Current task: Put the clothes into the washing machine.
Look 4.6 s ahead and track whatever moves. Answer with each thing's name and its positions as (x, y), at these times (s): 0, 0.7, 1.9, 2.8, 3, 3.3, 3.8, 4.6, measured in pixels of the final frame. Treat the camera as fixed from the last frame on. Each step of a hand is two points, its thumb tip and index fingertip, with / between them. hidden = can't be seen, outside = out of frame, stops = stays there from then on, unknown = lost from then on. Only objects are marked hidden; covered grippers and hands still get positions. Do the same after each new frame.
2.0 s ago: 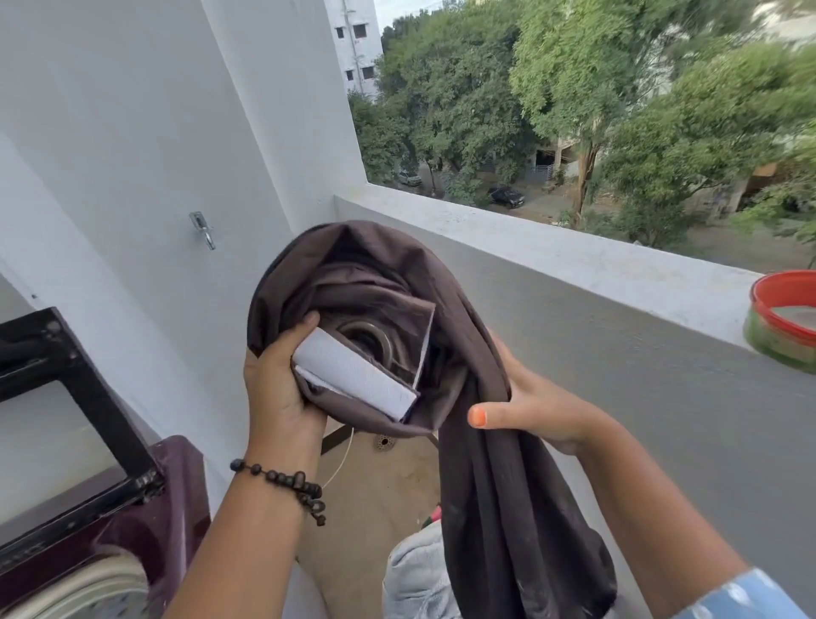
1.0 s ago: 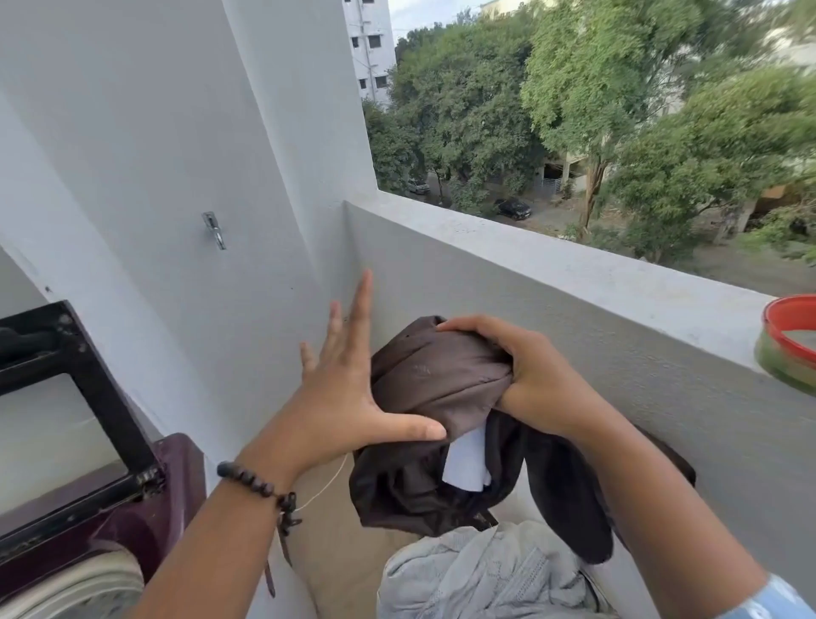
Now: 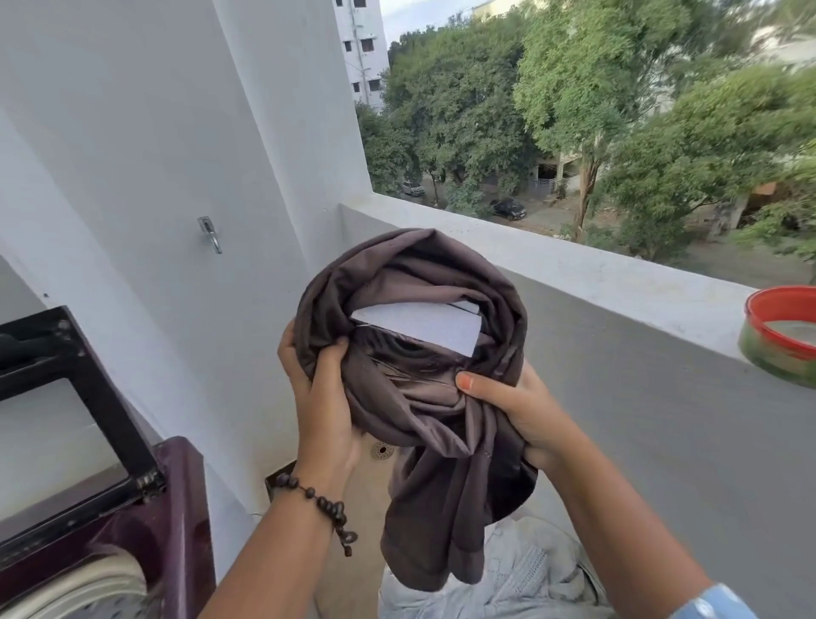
dark brown curtain: (414, 364) (457, 406) (222, 531) outside outside outside outside outside
left hand: (343, 341)/(319, 316) (448, 447)/(420, 331) (135, 539)/(143, 489) outside outside outside outside outside
right hand: (454, 389)/(458, 336) (446, 405)/(414, 340) (253, 515)/(252, 444) outside outside outside outside outside

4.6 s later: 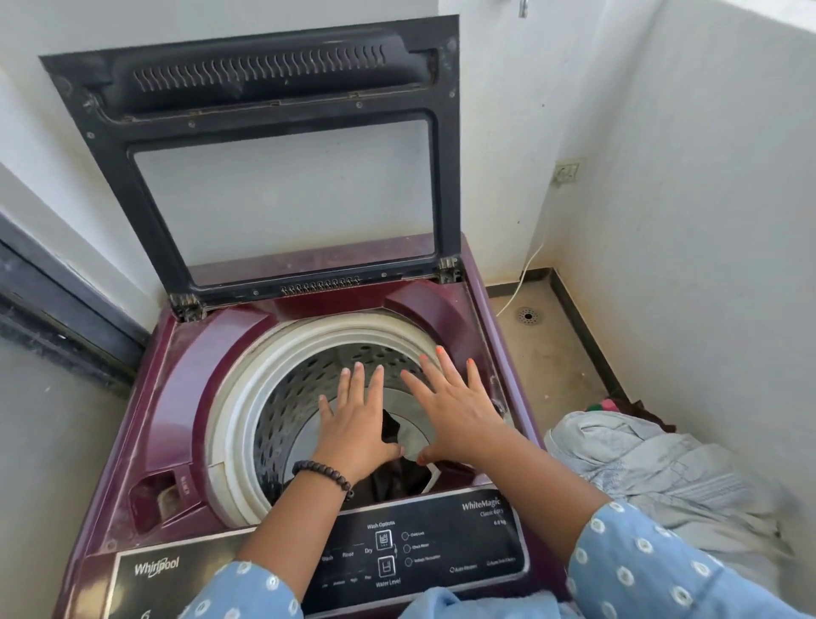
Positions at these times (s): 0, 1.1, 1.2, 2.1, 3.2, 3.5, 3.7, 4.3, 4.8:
light grey patterned sheet: (657, 482) (657, 482) (657, 482) (657, 482) (694, 472) (734, 479) (768, 492) outside outside
left hand: (406, 441)/(376, 358) (677, 430)/(659, 353) (691, 449)/(682, 375) (651, 484)/(646, 439) (654, 438)/(643, 405) (687, 425)/(704, 419) (725, 411)/(747, 415) outside (735, 328)/(727, 361)
right hand: (413, 455)/(403, 362) (638, 449)/(682, 384) (655, 466)/(699, 406) (632, 495)/(654, 459) (653, 433)/(643, 416) (705, 429)/(691, 406) (745, 421)/(741, 396) outside outside

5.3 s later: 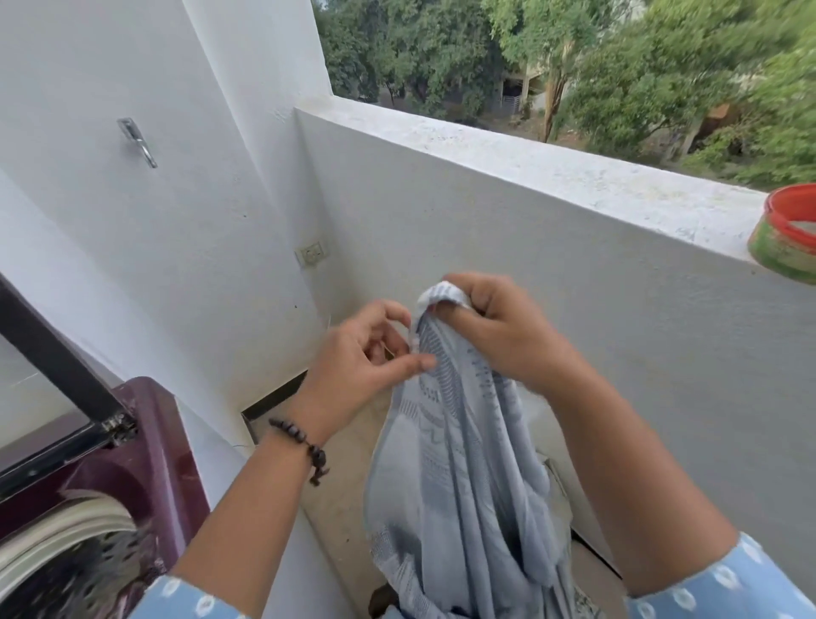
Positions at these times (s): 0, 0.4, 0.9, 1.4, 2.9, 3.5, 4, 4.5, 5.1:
light grey patterned sheet: (465, 479) (496, 446) (465, 465) (507, 437) (479, 452) (470, 373) (431, 359) (450, 396) (430, 418)
left hand: (439, 355)/(419, 330) (427, 443)/(417, 457) (436, 265)/(431, 244) (423, 331)/(419, 330) (419, 381)/(422, 370) (227, 255)/(242, 258) (140, 96)/(168, 118) (311, 311)/(304, 236) (233, 197)/(294, 207)
right hand: (424, 302)/(436, 324) (526, 146)/(510, 167) (433, 284)/(440, 304) (482, 184)/(487, 228) (427, 269)/(442, 299) (484, 217)/(496, 253) (475, 327)/(494, 335) (508, 198)/(486, 220) (422, 291)/(424, 297)

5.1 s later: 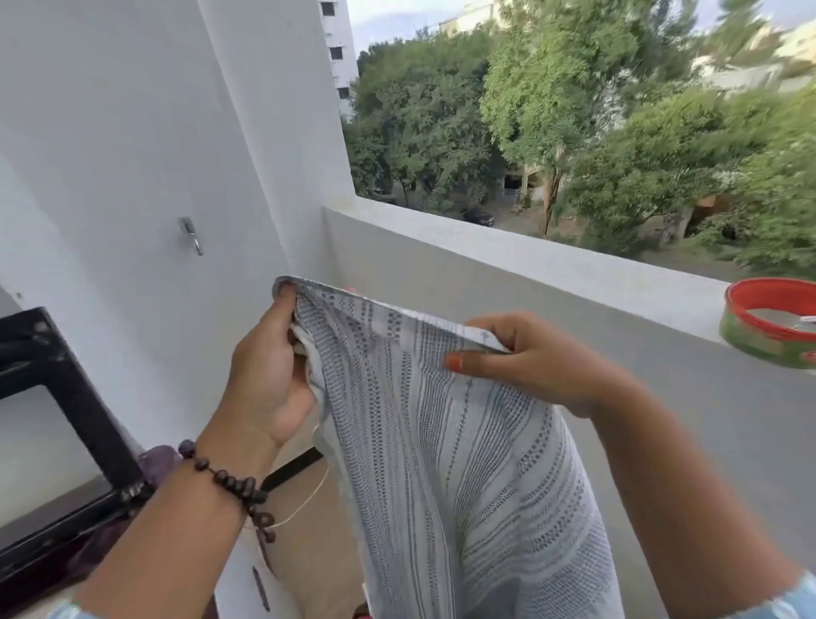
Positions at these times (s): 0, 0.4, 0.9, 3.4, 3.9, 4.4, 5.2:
light grey patterned sheet: (453, 472) (448, 543) (357, 579) hidden hidden (353, 510) (327, 540)
left hand: (302, 283)/(349, 291) (436, 429)/(421, 386) (347, 378)/(345, 388) unknown
right hand: (446, 357)/(446, 363) (403, 392)/(391, 389) outside/(376, 582) unknown

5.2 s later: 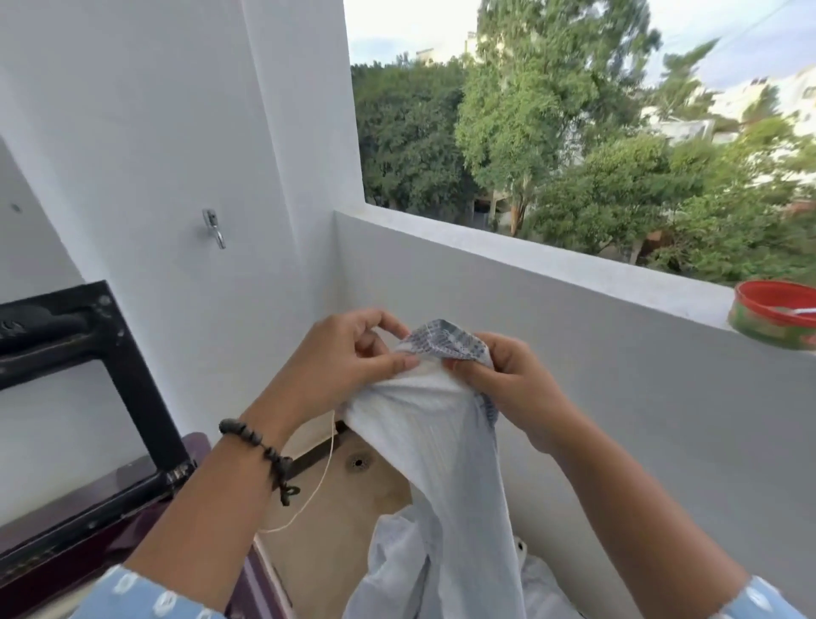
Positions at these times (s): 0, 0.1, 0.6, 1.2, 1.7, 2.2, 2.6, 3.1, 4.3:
light grey patterned sheet: (453, 479) (442, 467) (493, 437) (508, 452) (488, 544) (472, 522) (532, 478) (554, 491) (561, 459)
left hand: (423, 359)/(412, 337) (421, 358)/(415, 337) (451, 387)/(442, 390) (461, 312)/(461, 335) (355, 374)/(363, 384) (174, 447)/(207, 448) (480, 463)/(451, 431) (462, 362)/(473, 347) (484, 478)/(479, 503)
right hand: (444, 359)/(437, 360) (439, 360)/(432, 361) (468, 291)/(473, 300) (525, 392)/(516, 394) (523, 448)/(525, 464) (557, 456)/(551, 459) (574, 322)/(580, 326) (508, 446)/(475, 406) (581, 297)/(577, 308)

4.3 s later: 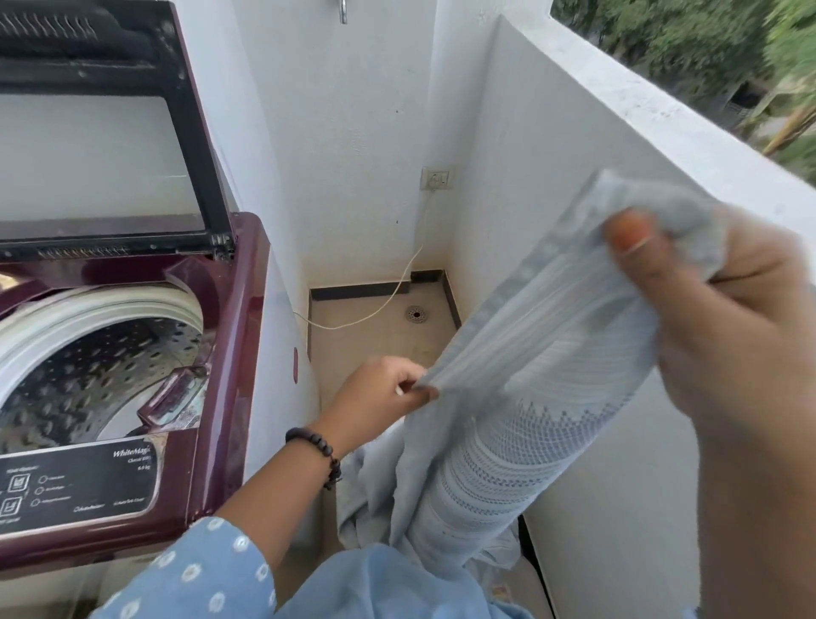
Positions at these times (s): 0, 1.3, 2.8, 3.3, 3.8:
light grey patterned sheet: (491, 428) (456, 467) (419, 448) (387, 381) (400, 353)
left hand: (438, 391)/(420, 409) (445, 417)/(457, 346) (516, 195)/(463, 243) outside (248, 97)/(255, 139)
right hand: (632, 230)/(604, 244) (525, 291)/(506, 300) (488, 300)/(491, 326) (434, 391)/(444, 426) (797, 288)/(750, 309)

